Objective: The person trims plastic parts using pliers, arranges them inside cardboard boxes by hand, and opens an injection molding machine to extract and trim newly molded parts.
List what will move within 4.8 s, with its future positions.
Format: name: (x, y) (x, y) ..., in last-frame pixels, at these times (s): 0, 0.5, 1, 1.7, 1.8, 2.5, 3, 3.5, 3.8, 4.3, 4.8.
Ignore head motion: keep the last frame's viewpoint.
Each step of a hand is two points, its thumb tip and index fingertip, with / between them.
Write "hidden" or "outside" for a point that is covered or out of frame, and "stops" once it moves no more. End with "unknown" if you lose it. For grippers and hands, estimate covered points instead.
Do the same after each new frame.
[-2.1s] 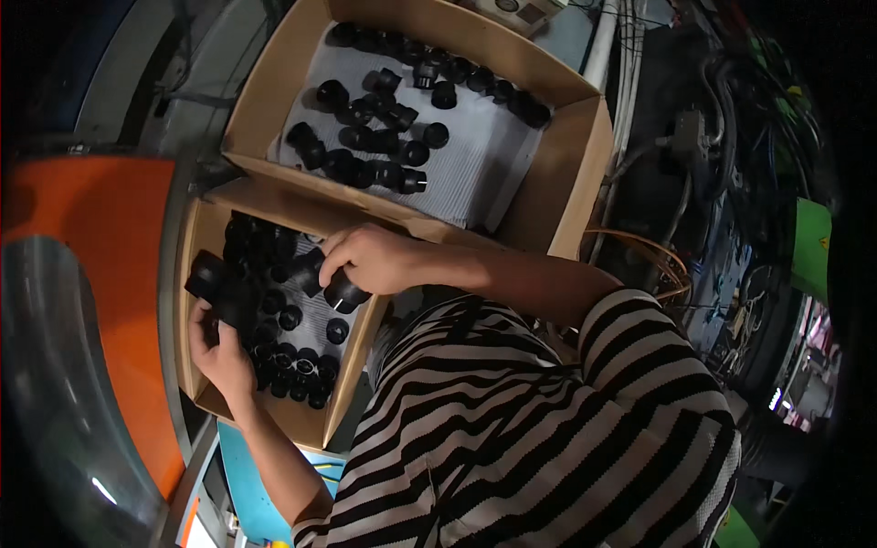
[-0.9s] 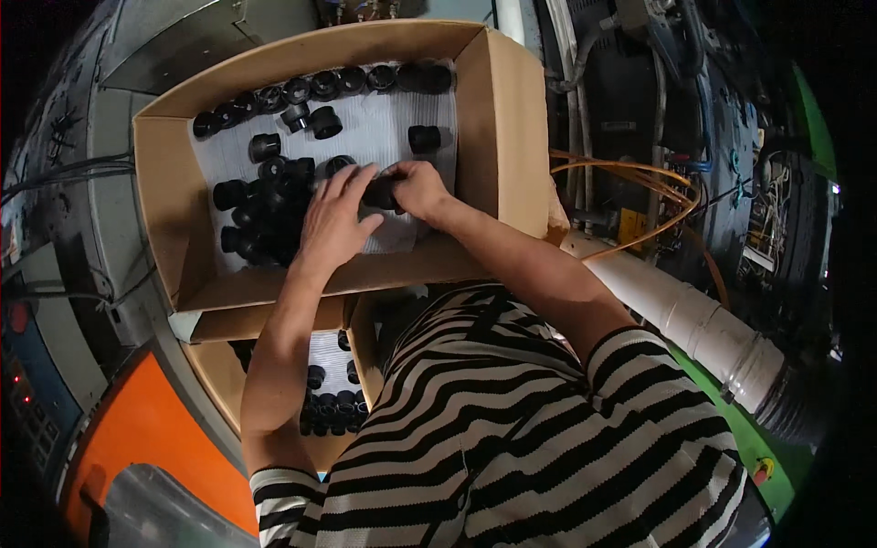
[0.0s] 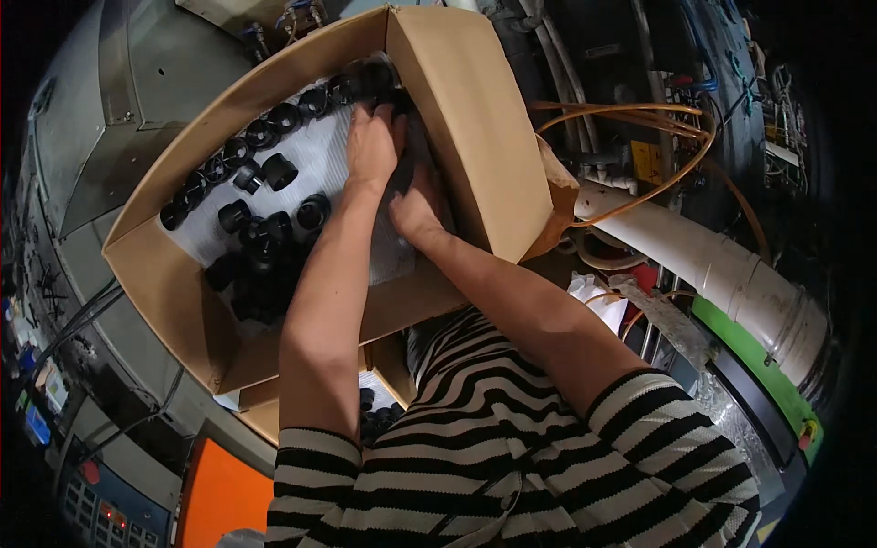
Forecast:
black plastic fitting: (383, 169) (383, 169) (383, 169) (383, 169) (383, 169) (383, 169) (383, 169) (386, 174) (394, 143) (391, 138) (399, 135)
black plastic fitting: (389, 104) (375, 114) (380, 108) (345, 136) (345, 134) (408, 100) (383, 108) stops
left hand: (393, 125)/(381, 108) (381, 125)/(368, 109) (386, 122)/(372, 105) (353, 142)/(333, 130) (360, 138)/(335, 124) (395, 120)/(361, 101) (380, 140)/(360, 117) (388, 181)/(368, 165) (419, 142)/(392, 129) (404, 156)/(379, 136) (403, 152)/(380, 131)
right hand: (390, 198)/(406, 167) (388, 203)/(413, 164) (394, 199)/(414, 174) (381, 213)/(398, 182) (384, 211)/(399, 182) (390, 208)/(396, 196) (395, 208)/(399, 203) (384, 202)/(402, 177) (397, 198)/(407, 174) (386, 185)/(402, 172) (383, 192)/(405, 163)

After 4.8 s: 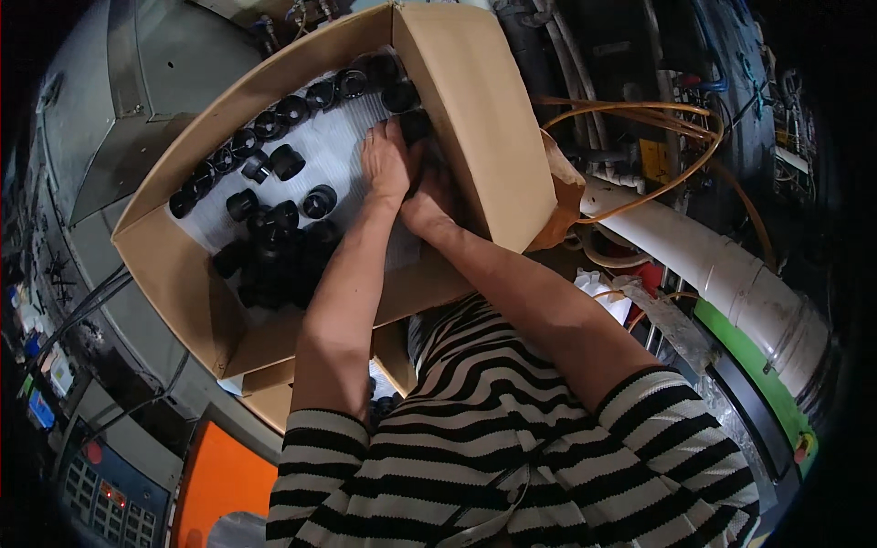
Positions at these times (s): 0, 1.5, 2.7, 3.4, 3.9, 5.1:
black plastic fitting: (286, 162) (286, 162) (432, 185) stops
black plastic fitting: (258, 167) (258, 167) (258, 167) (258, 169) (311, 167) (434, 215)
left hand: (418, 142)/(396, 120) (427, 172)/(410, 144) (426, 195)/(434, 169) (276, 176)/(251, 165) (300, 182)/(289, 180) (442, 207)/(430, 206)
right hand: (396, 180)/(420, 153) (430, 233)/(433, 215) (428, 295)/(430, 276) (436, 294)/(428, 273) (498, 265)/(486, 245) (512, 240)/(506, 226)

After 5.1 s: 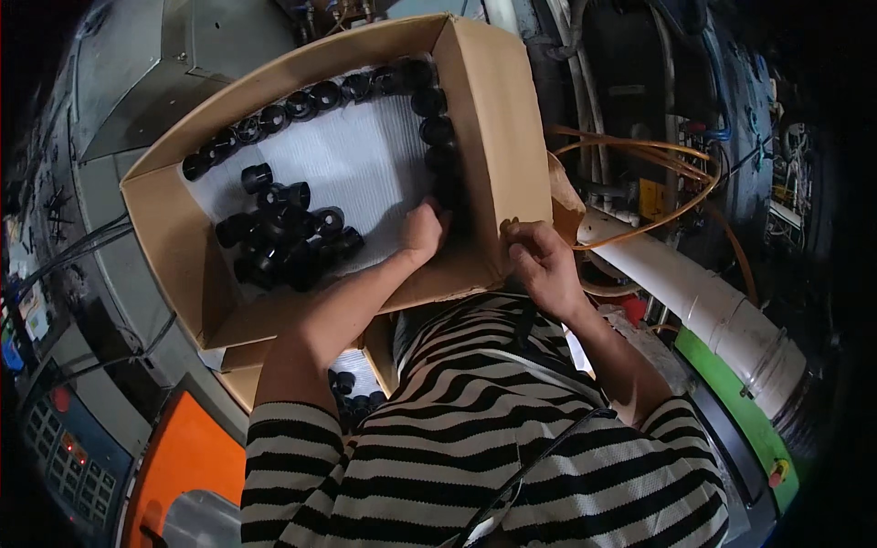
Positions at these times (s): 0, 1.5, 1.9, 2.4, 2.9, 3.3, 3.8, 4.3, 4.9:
black plastic fitting: (256, 177) (396, 106) stops
black plastic fitting: hidden hidden hidden (384, 146) (406, 135) stops
black plastic fitting: (348, 242) (348, 242) (348, 242) (357, 232) (366, 222) (373, 215) (411, 167) stops
black plastic fitting: hidden hidden hidden hidden hidden hidden (330, 221) (327, 213) (404, 189)
left hand: (449, 213)/(437, 210) (400, 127)/(400, 122) (332, 165)/(321, 160) (372, 141)/(359, 146) (402, 134)/(390, 141) (371, 128)/(371, 132) (321, 212)/(315, 204) (323, 205)/(314, 206) (414, 193)/(402, 195)
right hand: (517, 248)/(513, 235) (423, 210)/(416, 194) (399, 187)/(397, 174) (344, 244)/(352, 228) (340, 247)/(340, 238) (371, 211)/(383, 210) (414, 164)/(408, 167) (412, 169)/(410, 175) (412, 230)/(406, 225)

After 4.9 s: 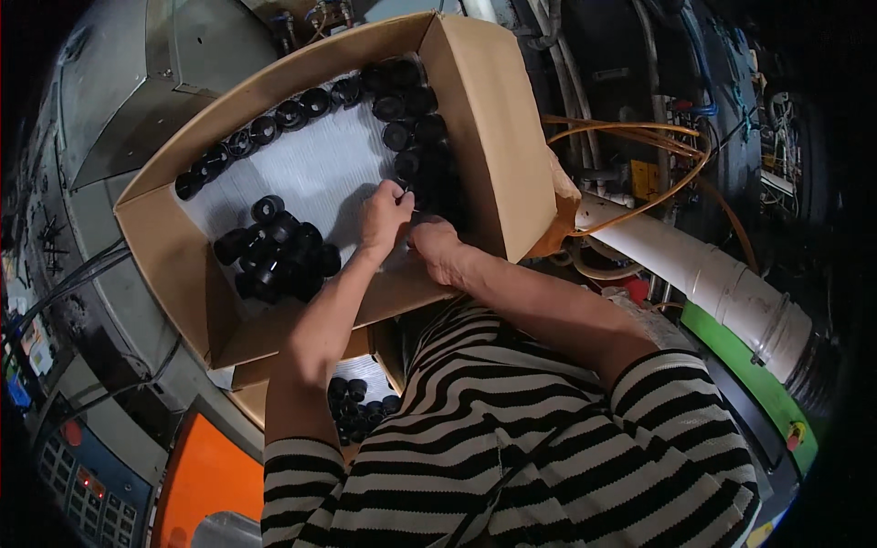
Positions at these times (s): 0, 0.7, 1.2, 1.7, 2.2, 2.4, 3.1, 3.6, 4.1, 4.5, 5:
black plastic fitting: (400, 190) (419, 193) stops
black plastic fitting: hidden hidden hidden (330, 205) (303, 176) (303, 176) (304, 173) (331, 136) (358, 118) stops
black plastic fitting: (267, 210) (267, 210) (267, 210) (267, 210) (267, 210) (267, 210) (267, 210) (267, 210) (267, 210) (267, 210) (291, 186)
left hand: (410, 193)/(399, 197) (390, 198)/(378, 196) (305, 239)/(300, 239) (321, 216)/(322, 211) (397, 255)/(407, 240) (411, 249)/(419, 232) (315, 185)/(309, 155) (355, 144)/(326, 127) (372, 131)/(342, 116) (364, 136)/(339, 119) (306, 191)/(285, 176)
right hand: (412, 230)/(405, 226) (412, 223)/(406, 221) (416, 295)/(406, 273) (409, 281)/(397, 264) (413, 312)/(401, 289) (416, 309)/(406, 288) (422, 300)/(411, 277) (374, 195)/(372, 179) (384, 161)/(387, 141) (390, 153)/(398, 126) (394, 155)/(399, 134)

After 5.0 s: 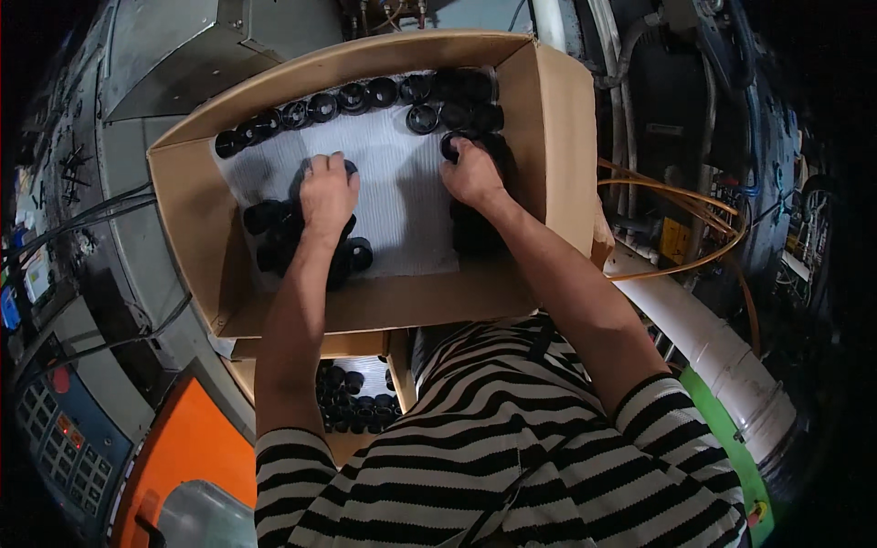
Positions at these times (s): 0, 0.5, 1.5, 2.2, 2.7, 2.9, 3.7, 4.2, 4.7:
black plastic fitting: (340, 171) (428, 148) stops
black plastic fitting: hidden hidden (341, 220) (359, 175) (426, 180) stops
black plastic fitting: (356, 253) (356, 253) (356, 253) (372, 235) (392, 271) (410, 260) (434, 206) stops
black plastic fitting: hidden hidden hidden hidden hidden hidden hidden (319, 226) (422, 242)
left hand: (352, 179)/(334, 160) (429, 160)/(411, 134) (336, 233)/(333, 218) (347, 179)/(338, 173) (419, 178)/(407, 176) (422, 177)/(409, 176) (327, 212)/(318, 205) (323, 237)/(316, 220) (427, 247)/(413, 246)
right hand: (449, 166)/(457, 145) (449, 160)/(459, 137) (385, 255)/(378, 239) (364, 253)/(367, 236) (402, 285)/(390, 269) (421, 275)/(413, 264) (436, 223)/(427, 211) (441, 223)/(424, 202) (438, 302)/(447, 289)

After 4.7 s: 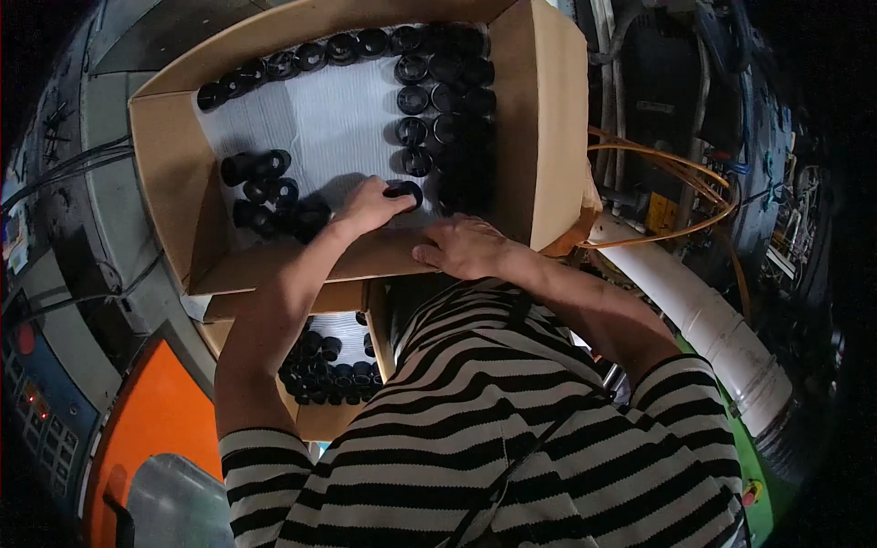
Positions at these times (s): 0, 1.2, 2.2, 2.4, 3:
orange sliding machine door with window: (158, 459) (158, 459) (220, 478) (188, 458) (210, 455)
left hand: (409, 201)/(394, 201) (131, 504)/(130, 530) outside outside outside
right hand: (419, 255)/(429, 243) (342, 258)/(336, 244) (107, 475)/(106, 465) (64, 485)/(64, 474) (42, 406)/(44, 392)

